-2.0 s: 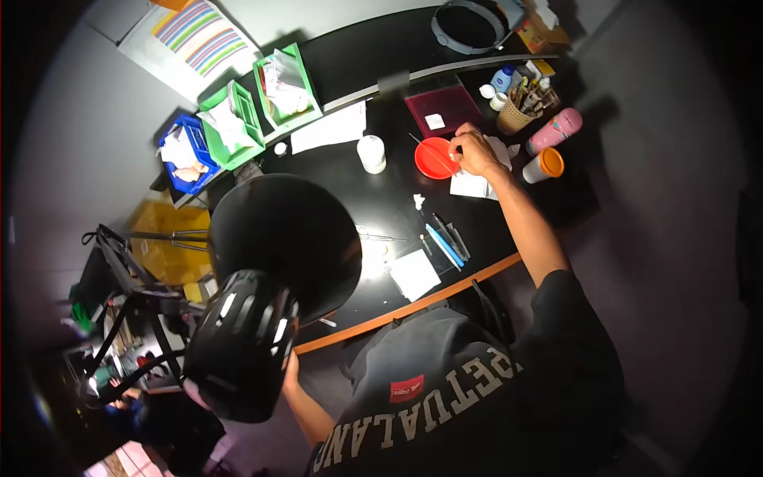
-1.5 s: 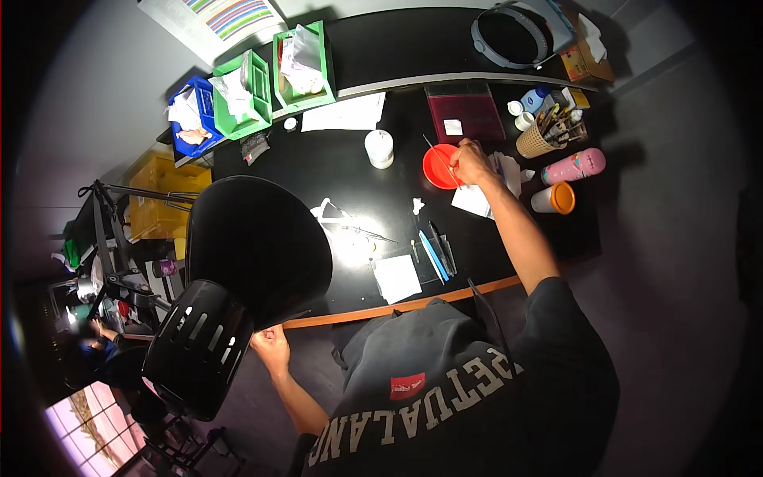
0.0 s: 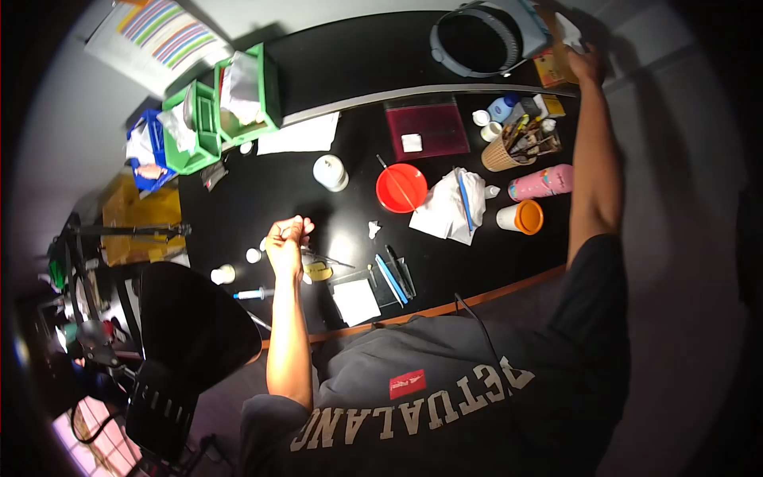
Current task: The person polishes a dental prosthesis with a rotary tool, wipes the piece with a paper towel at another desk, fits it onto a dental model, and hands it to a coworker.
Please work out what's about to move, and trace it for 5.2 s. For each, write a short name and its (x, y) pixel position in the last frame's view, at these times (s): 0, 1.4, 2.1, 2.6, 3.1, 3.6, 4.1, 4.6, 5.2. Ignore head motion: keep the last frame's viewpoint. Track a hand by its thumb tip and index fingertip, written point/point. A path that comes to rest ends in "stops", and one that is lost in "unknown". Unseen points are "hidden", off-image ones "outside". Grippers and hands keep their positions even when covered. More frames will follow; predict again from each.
small dental crown: (293, 229) hidden (224, 338) (226, 338) (221, 342) stops
white paper tissue: (570, 32) (262, 341) (198, 359) (200, 361) (195, 364) (185, 359) (190, 348) (195, 357) (193, 354)
left hand: (298, 219)/(299, 221) (268, 319)/(262, 314) (225, 341)/(221, 334) (224, 341)/(220, 326) (225, 348)/(219, 336) (221, 351)/(212, 343) (225, 348)/(222, 343) stops
right hand: (563, 52)/(578, 48) (283, 314)/(279, 312) (234, 342)/(231, 327) (234, 343)/(232, 327) (229, 344)/(218, 331) (222, 352)/(222, 326) (229, 345)/(231, 336) (230, 342)/(230, 332) (224, 340)/(223, 331)

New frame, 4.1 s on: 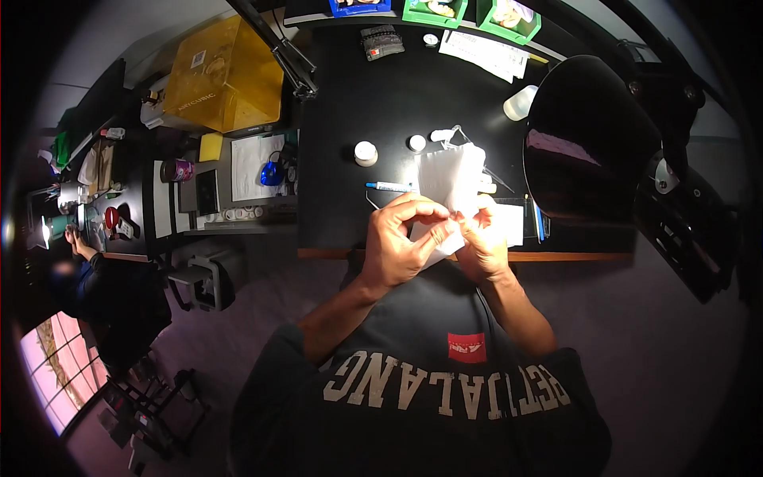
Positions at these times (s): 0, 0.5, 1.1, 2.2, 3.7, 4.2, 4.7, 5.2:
small dental crown: (454, 218) (437, 217) (437, 219) (446, 224) (446, 210) (450, 214) (450, 216) (440, 220)
white paper tissue: (449, 200) (444, 220) (445, 213) (436, 202) (433, 205) (435, 220) (436, 218) (429, 222)
left hand: (450, 225)/(446, 218) (434, 222)/(438, 217) (437, 224)/(437, 221) (441, 219)/(439, 212) (439, 210)/(421, 173) (441, 215)/(426, 180) (442, 216)/(424, 174) (433, 226)/(435, 214)
right hand: (461, 221)/(465, 210) (460, 218)/(463, 204) (453, 213)/(460, 199) (448, 229)/(452, 218) (445, 221)/(446, 209) (452, 220)/(444, 207) (451, 222)/(441, 211) (440, 227)/(433, 218)

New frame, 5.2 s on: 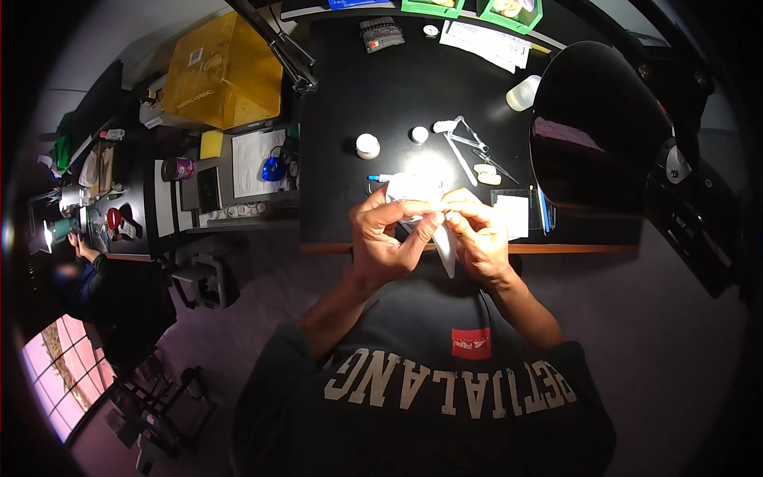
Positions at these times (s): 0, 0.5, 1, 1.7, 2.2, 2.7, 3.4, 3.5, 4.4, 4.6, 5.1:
small dental crown: (444, 212) (443, 208) (429, 206) (427, 209) (431, 209) (440, 225) (430, 210) (416, 204) (342, 185) (347, 185) (361, 197)
white paper tissue: (433, 215) (447, 227) (459, 220) (476, 221) (480, 219) (468, 224) (457, 219) (453, 220) (395, 222) stops
left hand: (436, 219)/(438, 206) (441, 214)/(442, 203) (422, 216)/(428, 199) (421, 217)/(423, 202) (429, 221)/(424, 207) (440, 234)/(436, 227) (429, 220)/(429, 207) (416, 213)/(416, 201) (341, 191)/(334, 180) (349, 190)/(333, 167) (358, 202)/(352, 191)
right hand: (444, 219)/(436, 210) (452, 215)/(444, 197) (450, 213)/(455, 204) (475, 214)/(476, 203) (470, 214)/(475, 199) (448, 225)/(453, 218) (446, 218)/(446, 213) (442, 211)/(441, 208) (418, 146)/(416, 144) (380, 192)/(379, 190) (371, 201)/(363, 202)

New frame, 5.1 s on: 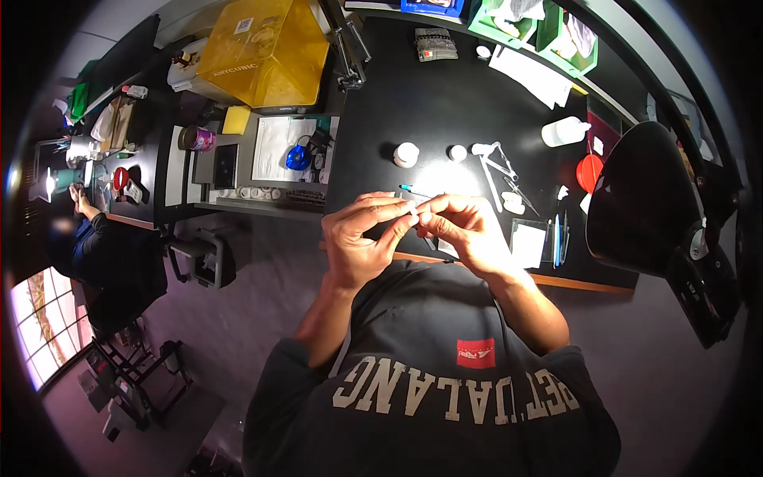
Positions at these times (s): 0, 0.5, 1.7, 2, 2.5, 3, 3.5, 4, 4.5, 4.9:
small dental crown: (415, 211) (418, 216) (419, 224) (419, 226) (419, 230) (423, 233) (424, 231) (426, 227) (414, 212) (380, 224)
left hand: (410, 215)/(408, 204) (416, 221)/(410, 209) (424, 234)/(409, 220) (424, 238)/(409, 222) (422, 240)/(408, 225) (433, 254)/(415, 229) (434, 252)/(419, 226) (431, 234)/(422, 220) (410, 219)/(412, 207) (374, 228)/(377, 216)
right hand: (426, 217)/(415, 216) (430, 223)/(420, 223) (435, 229)/(423, 229) (435, 231)/(423, 231) (436, 233)/(424, 233) (439, 236)/(425, 236) (440, 237)/(428, 236) (435, 236)/(428, 232) (536, 147)/(531, 143) (546, 65)/(545, 60)

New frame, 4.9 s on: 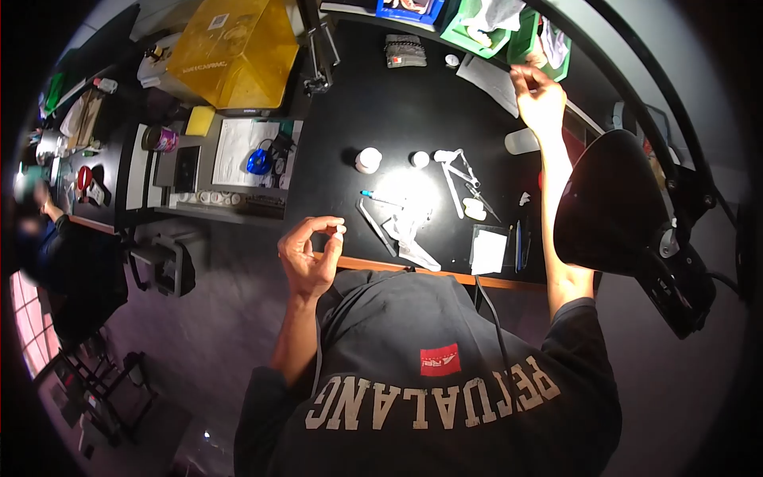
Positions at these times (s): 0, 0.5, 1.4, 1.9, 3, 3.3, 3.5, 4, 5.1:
small dental crown: (341, 229) (328, 249) (351, 233) (397, 219) (422, 239) (426, 237) stops
yellow dental model: (473, 204) (473, 204) (473, 204) (475, 203) (442, 247) (439, 249) (438, 251) (435, 243) (440, 242)
left hand: (335, 233)/(339, 221) (323, 252)/(324, 242) (347, 235)/(349, 225) (395, 222)/(394, 217) (416, 240)/(417, 232) (415, 243)/(422, 236) (414, 247)/(425, 239) (422, 244)/(421, 234) (422, 242)/(423, 237)
right hand: (515, 74)/(515, 69) (475, 41)/(483, 42) (482, 195)/(477, 186) (485, 198)/(486, 196) (448, 238)/(434, 238) (443, 235)/(429, 240) (440, 235)/(428, 243) (436, 250)/(430, 225) (432, 250)/(435, 225)

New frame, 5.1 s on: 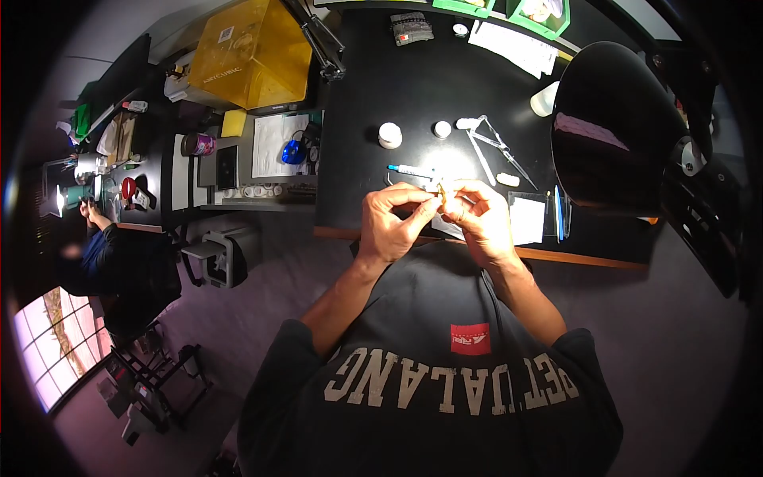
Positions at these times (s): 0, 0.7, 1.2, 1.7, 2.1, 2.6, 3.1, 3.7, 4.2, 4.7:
yellow dental model: (448, 200) (449, 200) (451, 202) (453, 202) (452, 202) (451, 205) (449, 206) (448, 205) (447, 213) (423, 221)
left hand: (435, 203)/(436, 199) (434, 192)/(439, 194) (441, 192)/(438, 194) (438, 190)/(440, 198) (438, 194)/(439, 197) (437, 191)/(441, 193) (436, 200)/(437, 201) (432, 192)/(432, 167) (434, 219)/(442, 199) (411, 226)/(420, 214)
right hand: (446, 210)/(448, 186) (456, 200)/(454, 189) (459, 200)/(457, 192) (464, 201)/(458, 194) (452, 208)/(464, 193) (459, 206)/(454, 191) (457, 210)/(444, 190) (467, 208)/(438, 192) (468, 208)/(431, 209) (443, 205)/(423, 207)

